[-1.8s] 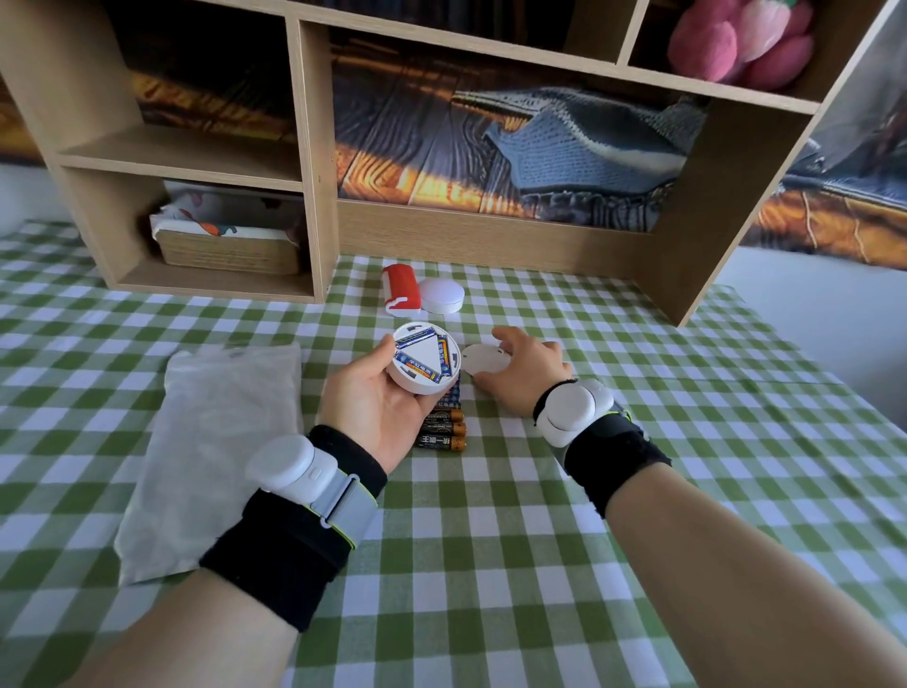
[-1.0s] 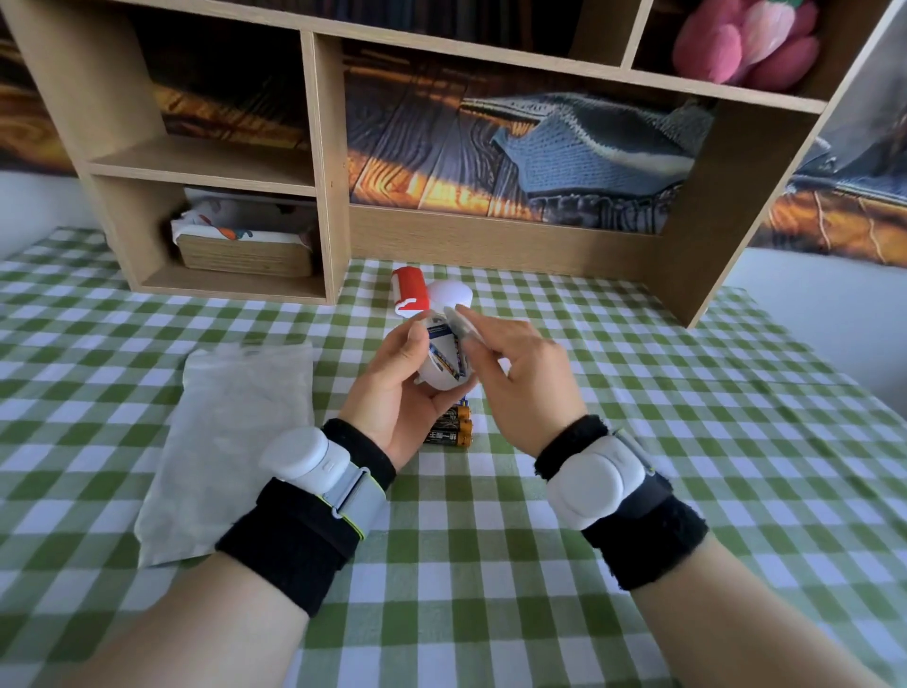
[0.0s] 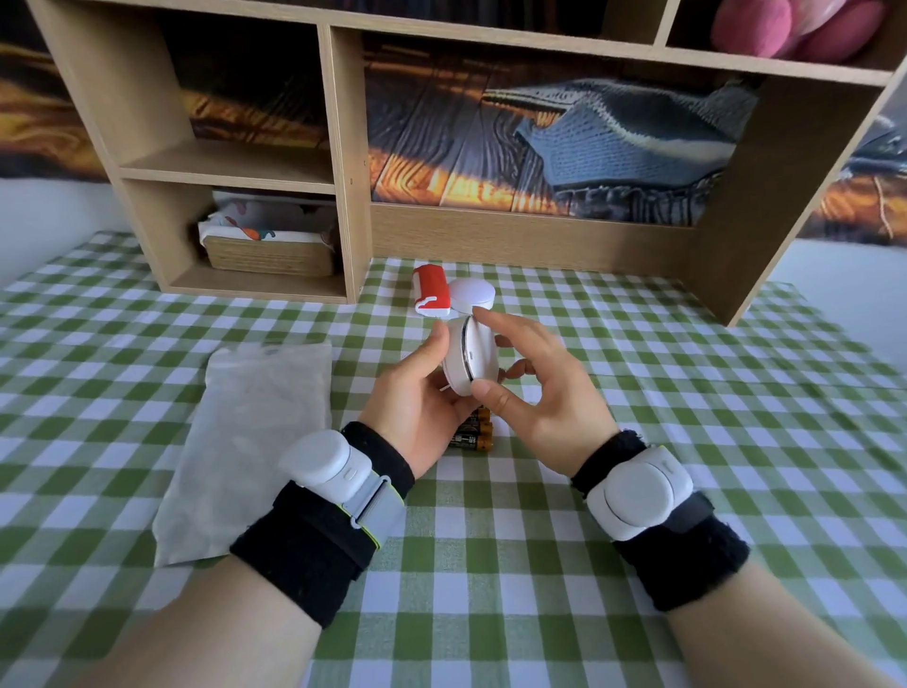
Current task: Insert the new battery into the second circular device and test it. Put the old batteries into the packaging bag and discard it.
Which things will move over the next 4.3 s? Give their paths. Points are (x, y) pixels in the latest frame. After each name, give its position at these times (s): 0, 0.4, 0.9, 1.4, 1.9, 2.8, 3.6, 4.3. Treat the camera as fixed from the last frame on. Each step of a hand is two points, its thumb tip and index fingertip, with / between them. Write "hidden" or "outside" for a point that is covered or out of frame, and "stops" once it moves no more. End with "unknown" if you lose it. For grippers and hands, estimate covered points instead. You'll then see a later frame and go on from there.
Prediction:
round white puck light: (463, 355) (467, 358) (470, 358) (483, 345) (483, 367) (486, 372) (522, 312) (527, 288)
left hand: (439, 321)/(484, 323) (453, 322)/(490, 322) (465, 334)/(491, 331) (460, 350)/(462, 320) (473, 362)/(466, 324) (478, 369)/(469, 330) (499, 316)/(497, 295) (518, 298)/(514, 280)
right hand: (476, 382)/(479, 313) (471, 382)/(481, 309) (476, 377)/(484, 312) (518, 353)/(502, 323) (508, 355)/(496, 349) (512, 357)/(502, 348) (502, 326)/(537, 289) (512, 300)/(549, 276)

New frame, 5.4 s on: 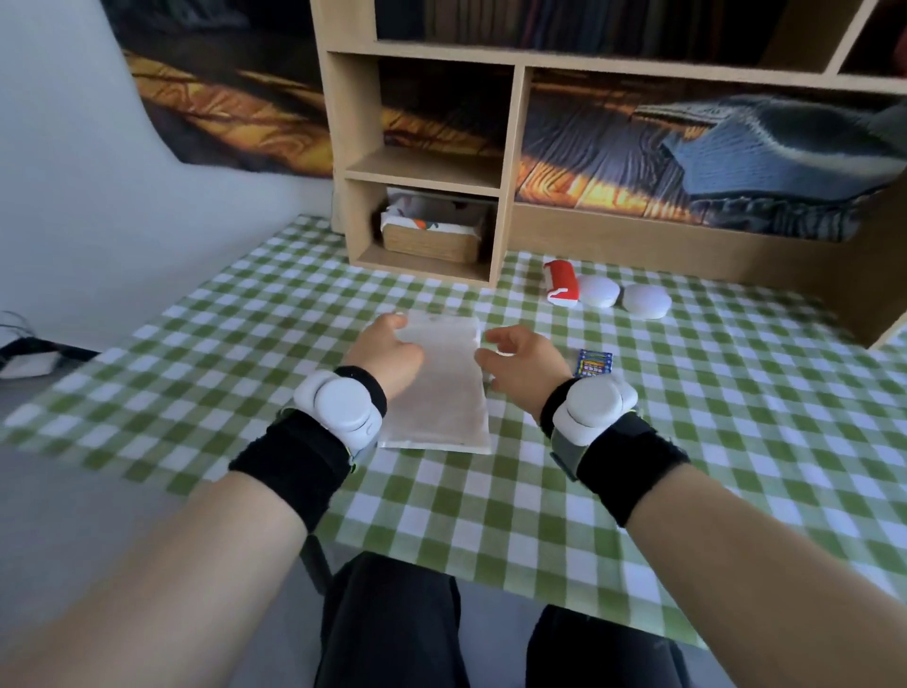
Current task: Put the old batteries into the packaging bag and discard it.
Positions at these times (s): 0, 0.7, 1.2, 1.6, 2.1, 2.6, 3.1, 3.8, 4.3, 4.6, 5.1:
translucent zip bag: (435, 383) (505, 355) (541, 314) (538, 335) (524, 328) (521, 328) (527, 333) (536, 327) (542, 318) (538, 322) (539, 313)
bunch of mostly blue batteries: (594, 365) (594, 365) (594, 365) (594, 365) (594, 365) (587, 377) (588, 373) (624, 338) (590, 288) (548, 312) hidden
left hand: (419, 349)/(408, 313) (594, 303)/(537, 259) (583, 335)/(565, 232) (572, 366)/(579, 248) (562, 356)/(553, 279) (555, 354)/(547, 281) (561, 357)/(554, 281) (568, 348)/(563, 270) (579, 337)/(563, 265) (574, 336)/(562, 283) (576, 342)/(554, 260)
right hand: (473, 351)/(481, 334) (526, 343)/(547, 302) (623, 276)/(612, 269) (576, 313)/(560, 293) (613, 332)/(602, 317) (567, 375)/(572, 352) (582, 361)/(586, 365) (626, 308)/(631, 343) (594, 240)/(585, 280) (579, 239)/(567, 280) (636, 264)/(621, 292)

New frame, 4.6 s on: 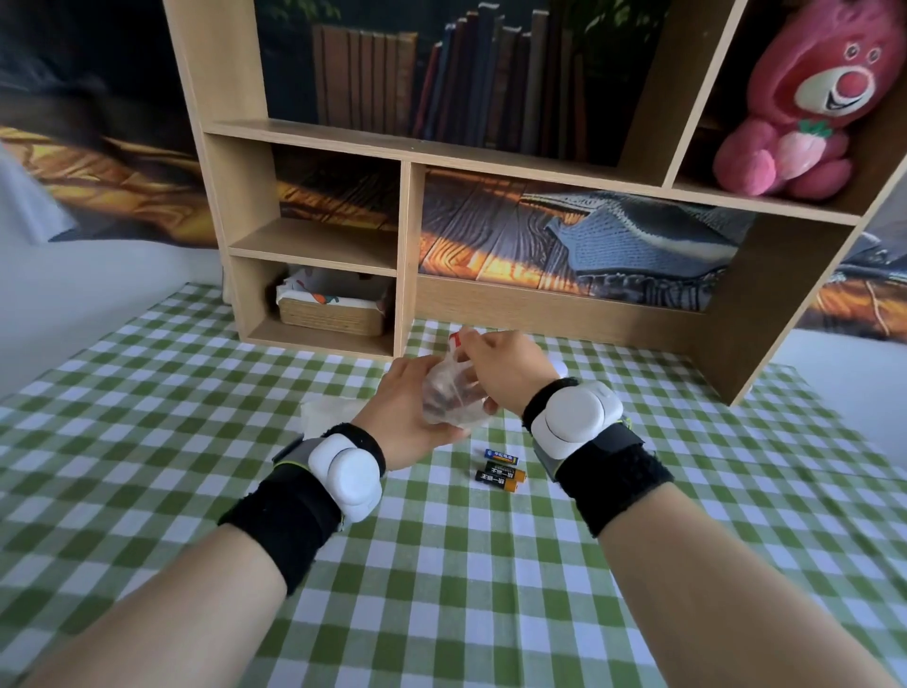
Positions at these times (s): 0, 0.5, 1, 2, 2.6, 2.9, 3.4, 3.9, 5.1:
translucent zip bag: (441, 396) (444, 388) (450, 400) (460, 387) (451, 379) (459, 373) (457, 389) (499, 376) (495, 385)
bunch of mostly blue batteries: (442, 397) hidden hidden hidden hidden hidden (450, 459) (524, 438) (521, 443)
bunch of mostly black and orange batteries: (500, 471) (500, 471) (509, 468) (523, 364) (476, 355) (470, 395) (459, 472) (525, 453) (521, 455)
left hand: (467, 424)/(454, 367) (469, 430)/(446, 344) (473, 440)/(447, 348) (485, 428)/(455, 337) (482, 408)/(427, 321) (490, 406)/(436, 318) (502, 353)/(460, 280) (487, 314)/(491, 314) (502, 320)/(482, 321)
right hand: (465, 326)/(458, 365) (522, 348)/(511, 373) (468, 477)/(485, 444) (507, 315)/(491, 327) (480, 308)/(452, 320) (495, 303)/(479, 318) (517, 316)/(511, 330) (553, 301)/(547, 304) (540, 318)/(542, 303)

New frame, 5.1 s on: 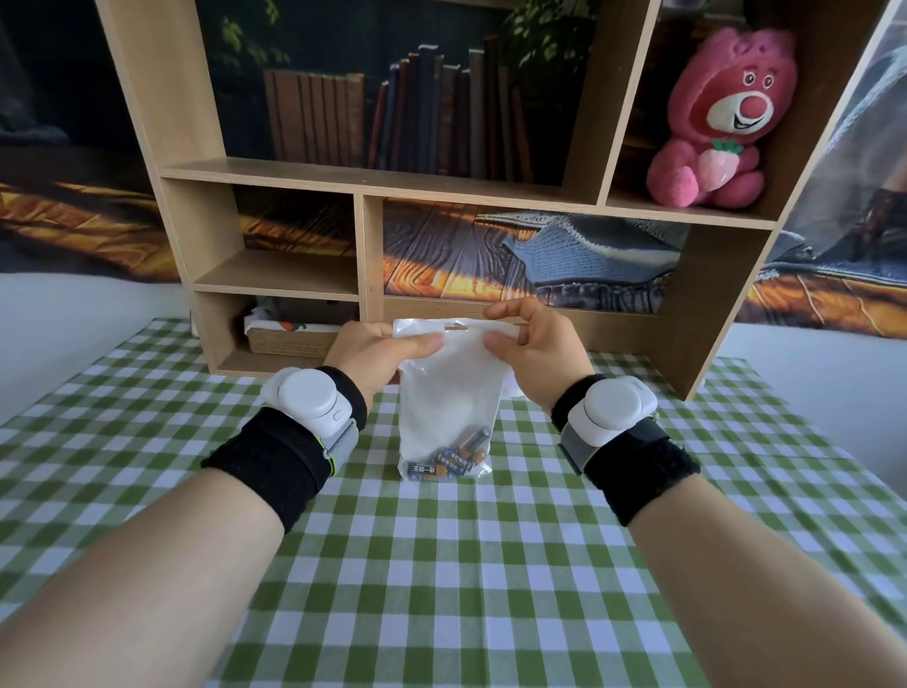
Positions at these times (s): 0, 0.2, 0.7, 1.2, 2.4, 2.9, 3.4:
translucent zip bag: (451, 400) (450, 397) (454, 389) (467, 385) (822, 494) outside outside
bunch of mostly black and orange batteries: (429, 467) (427, 466) (429, 466) (438, 444) hidden hidden hidden
left hand: (450, 340)/(436, 340) (434, 321)/(434, 347) (435, 414)/(428, 413) (424, 383)/(433, 388) (767, 445)/(774, 456) outside outside
right hand: (489, 334)/(489, 320) (497, 326)/(491, 307) (472, 409)/(469, 393) (506, 383)/(492, 373) (843, 524)/(844, 500) outside outside

